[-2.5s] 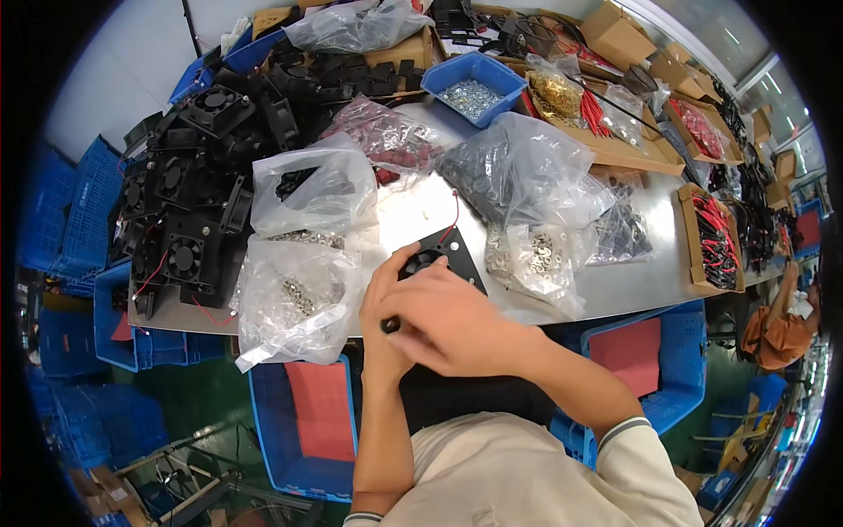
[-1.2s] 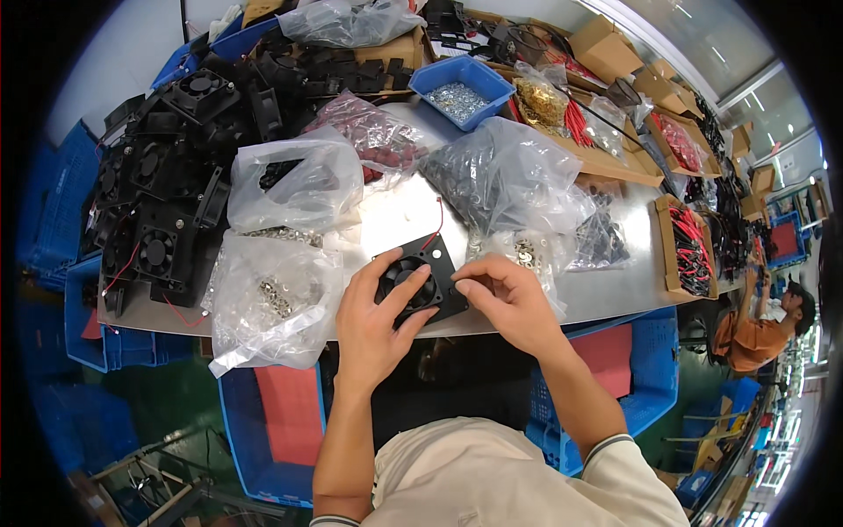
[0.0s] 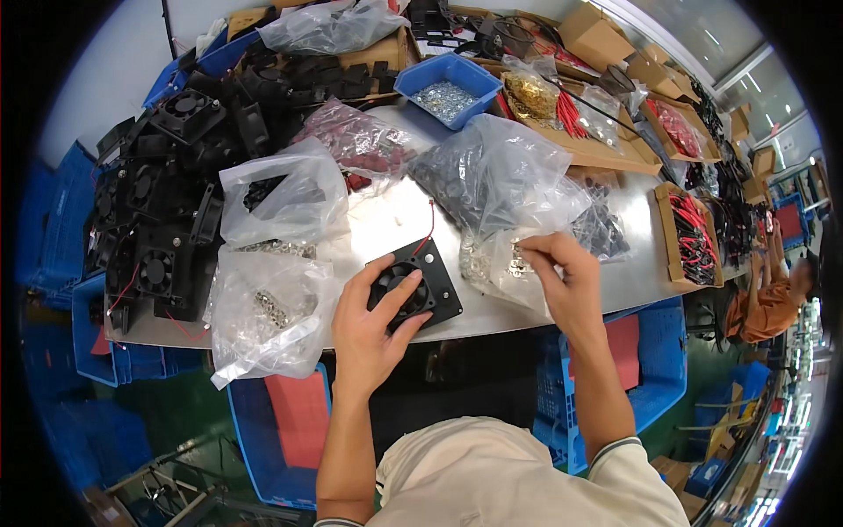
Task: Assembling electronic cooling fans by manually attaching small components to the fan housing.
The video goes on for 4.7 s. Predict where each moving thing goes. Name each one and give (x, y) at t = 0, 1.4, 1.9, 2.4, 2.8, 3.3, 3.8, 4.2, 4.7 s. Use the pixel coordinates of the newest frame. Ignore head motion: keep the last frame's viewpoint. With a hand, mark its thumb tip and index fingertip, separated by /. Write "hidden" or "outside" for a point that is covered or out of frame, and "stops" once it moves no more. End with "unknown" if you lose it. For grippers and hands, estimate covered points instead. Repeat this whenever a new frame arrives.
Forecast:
small metal washer: (518, 250) (452, 296) (443, 296) stops
small metal nut: hidden hidden hidden (268, 318) (454, 291) (444, 298) stops
right hand: (522, 260)/(520, 251) (461, 306)/(454, 292) (314, 335)/(301, 325) (300, 327)/(292, 315) (461, 299)/(453, 285) (453, 307)/(449, 292) (452, 306)/(454, 292) (458, 306)/(453, 292) (451, 307)/(452, 292)

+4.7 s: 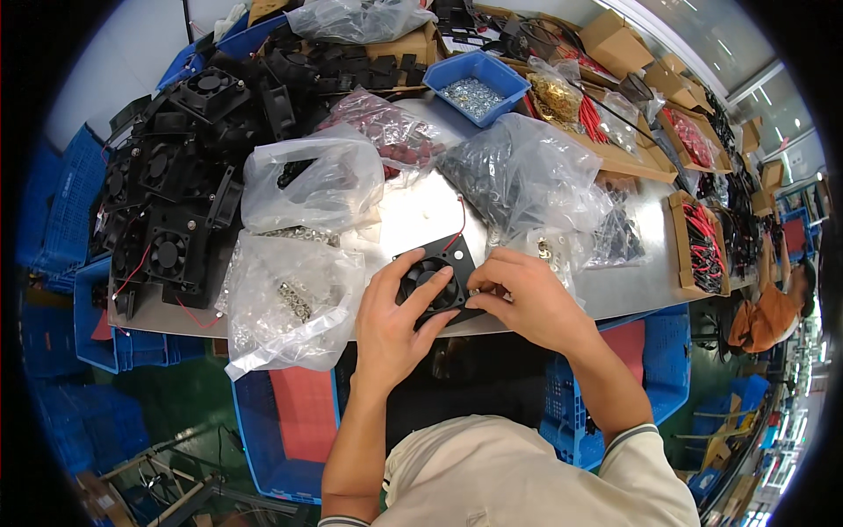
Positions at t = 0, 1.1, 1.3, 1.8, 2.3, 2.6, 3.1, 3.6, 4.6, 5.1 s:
right hand: (476, 302)/(478, 287) (480, 304)/(478, 286) (482, 298)/(477, 286) (493, 293)/(484, 279) (482, 299)/(478, 287) (480, 301)/(477, 286) (476, 300)/(479, 286) (477, 302)/(474, 282) (495, 299)/(480, 282) (480, 301)/(473, 286)

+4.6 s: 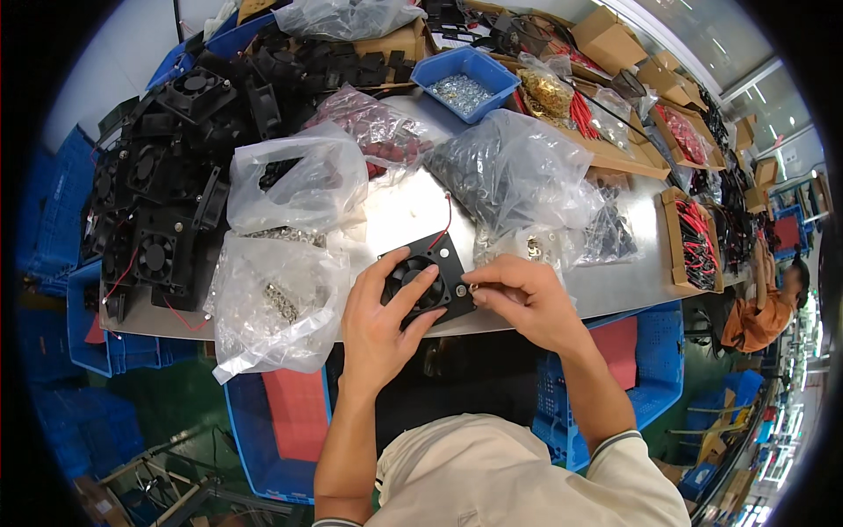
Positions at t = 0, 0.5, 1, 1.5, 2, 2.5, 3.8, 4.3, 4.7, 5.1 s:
black cooling fan with mounting plate: (423, 278) (423, 278) (423, 277) (423, 277) (424, 276) (425, 278) (420, 279) (457, 285) (168, 53) hidden
small metal nut: (473, 287) (460, 289) (461, 289) (461, 289) (462, 289) (462, 289) (456, 287) (495, 318) hidden hidden
right hand: (484, 298)/(469, 280) (468, 299)/(462, 284) (466, 302)/(464, 283) (465, 302)/(462, 283) (483, 317)/(481, 286) (475, 322)/(472, 277) (477, 313)/(478, 293) (489, 287)/(489, 272) (490, 278)/(488, 262) (446, 290)/(441, 268)

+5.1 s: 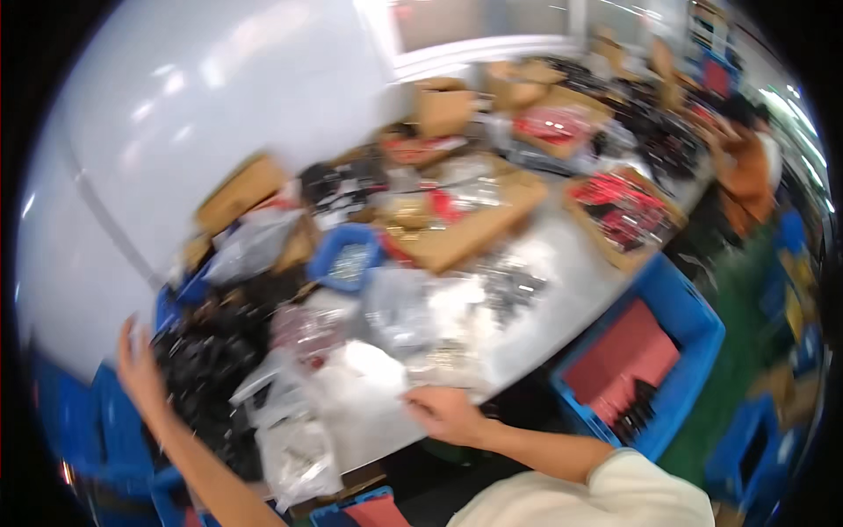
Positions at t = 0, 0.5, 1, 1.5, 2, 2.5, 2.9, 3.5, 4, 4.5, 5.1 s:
bunch of black cooling fans: (641, 399) (641, 399) (641, 399) (641, 399) (641, 399) (641, 399) (640, 409) (641, 403) (664, 396) (668, 290) (559, 234)
left hand: (141, 336)/(132, 324) (166, 347)/(159, 316) (154, 320)/(148, 288) (243, 319)/(241, 293) (209, 309)/(217, 289) (267, 389)/(258, 369) (482, 498)/(480, 486) (512, 483)/(518, 473) (559, 498)/(565, 481) (553, 493)/(559, 478) (536, 492)/(542, 475)
right hand: (412, 411)/(402, 398) (378, 504)/(354, 498) (380, 494)/(349, 515) (376, 469)/(345, 456) (377, 484)/(363, 496) (529, 446)/(517, 436) (632, 420)/(646, 394) (629, 413)/(649, 392) (664, 393)/(676, 379) (660, 303)/(675, 265) (603, 285)/(602, 252)

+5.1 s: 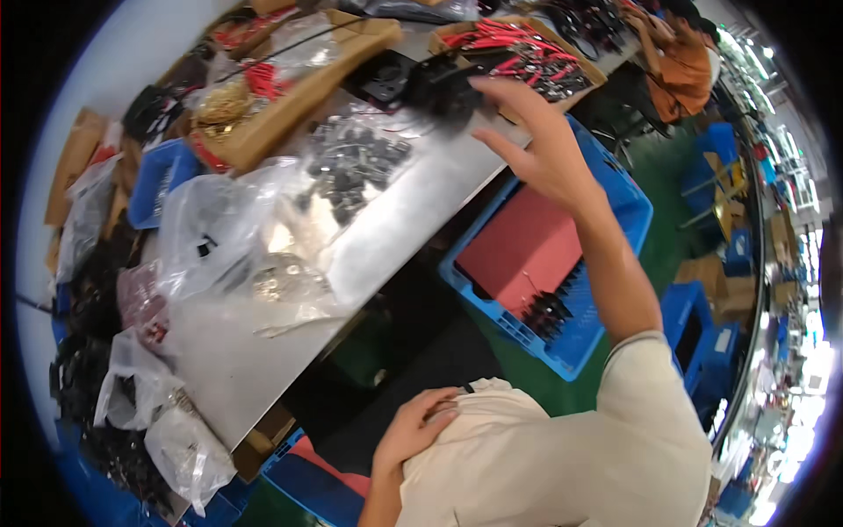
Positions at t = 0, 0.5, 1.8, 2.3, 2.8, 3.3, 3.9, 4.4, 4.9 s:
bunch of black cooling fans: (424, 84) (459, 79) stops
bunch of black cooling fans: (545, 314) (545, 314) (597, 247) (406, 99) (375, 113) (392, 103) stops
left hand: (454, 414)/(457, 391) (460, 458)/(477, 425) (496, 425)/(500, 397) (495, 427)/(500, 400) (476, 414)/(481, 387) (384, 148)/(385, 135) (324, 93)/(328, 91) (341, 100)/(341, 93) (330, 112)/(333, 105)
right hand: (490, 140)/(484, 95) (546, 331)/(551, 286) (603, 236)/(610, 228) (409, 66)/(414, 62) (379, 83)/(407, 60) (421, 199)/(420, 167) (346, 439)/(321, 473) (355, 356)/(318, 355) (351, 326)/(305, 331)

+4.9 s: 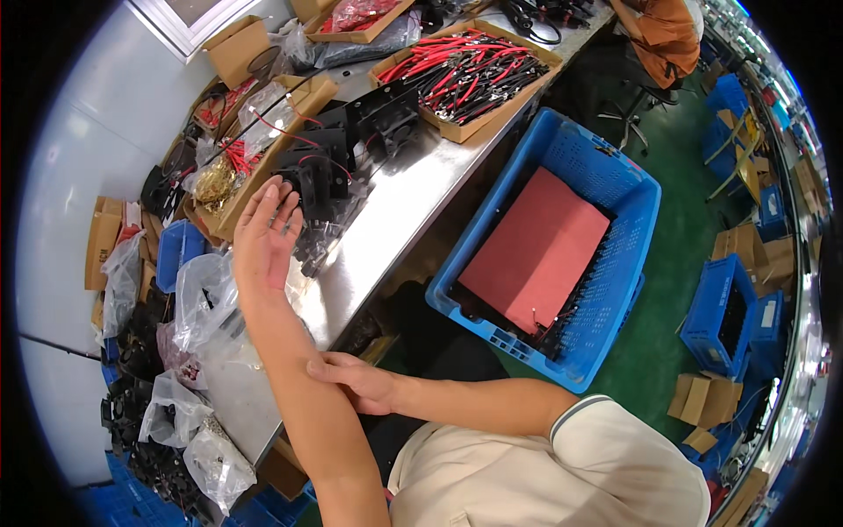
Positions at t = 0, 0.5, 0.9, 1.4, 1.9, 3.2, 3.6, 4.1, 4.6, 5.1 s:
black cooling fan with mounting plate: (548, 337) (548, 337) (548, 337) (546, 335) (559, 320) (350, 76) (251, 185) (291, 401) (278, 404) (273, 409)
left hand: (271, 189)/(277, 179) (271, 184)/(276, 172) (287, 191)/(286, 180) (323, 197)/(314, 178) (424, 414)/(420, 401) (423, 447)/(429, 430) (399, 423)/(381, 401) (296, 427)/(282, 400) (281, 430)/(266, 406) (282, 435)/(266, 411)
right hand: (311, 363)/(289, 367) (341, 463)/(330, 513) (379, 445)/(366, 441) (533, 346)/(539, 323) (560, 300)/(557, 290) (385, 38)/(385, 32) (293, 130)/(288, 93) (304, 399)/(291, 366) (302, 412)/(284, 378) (295, 403)/(269, 367)

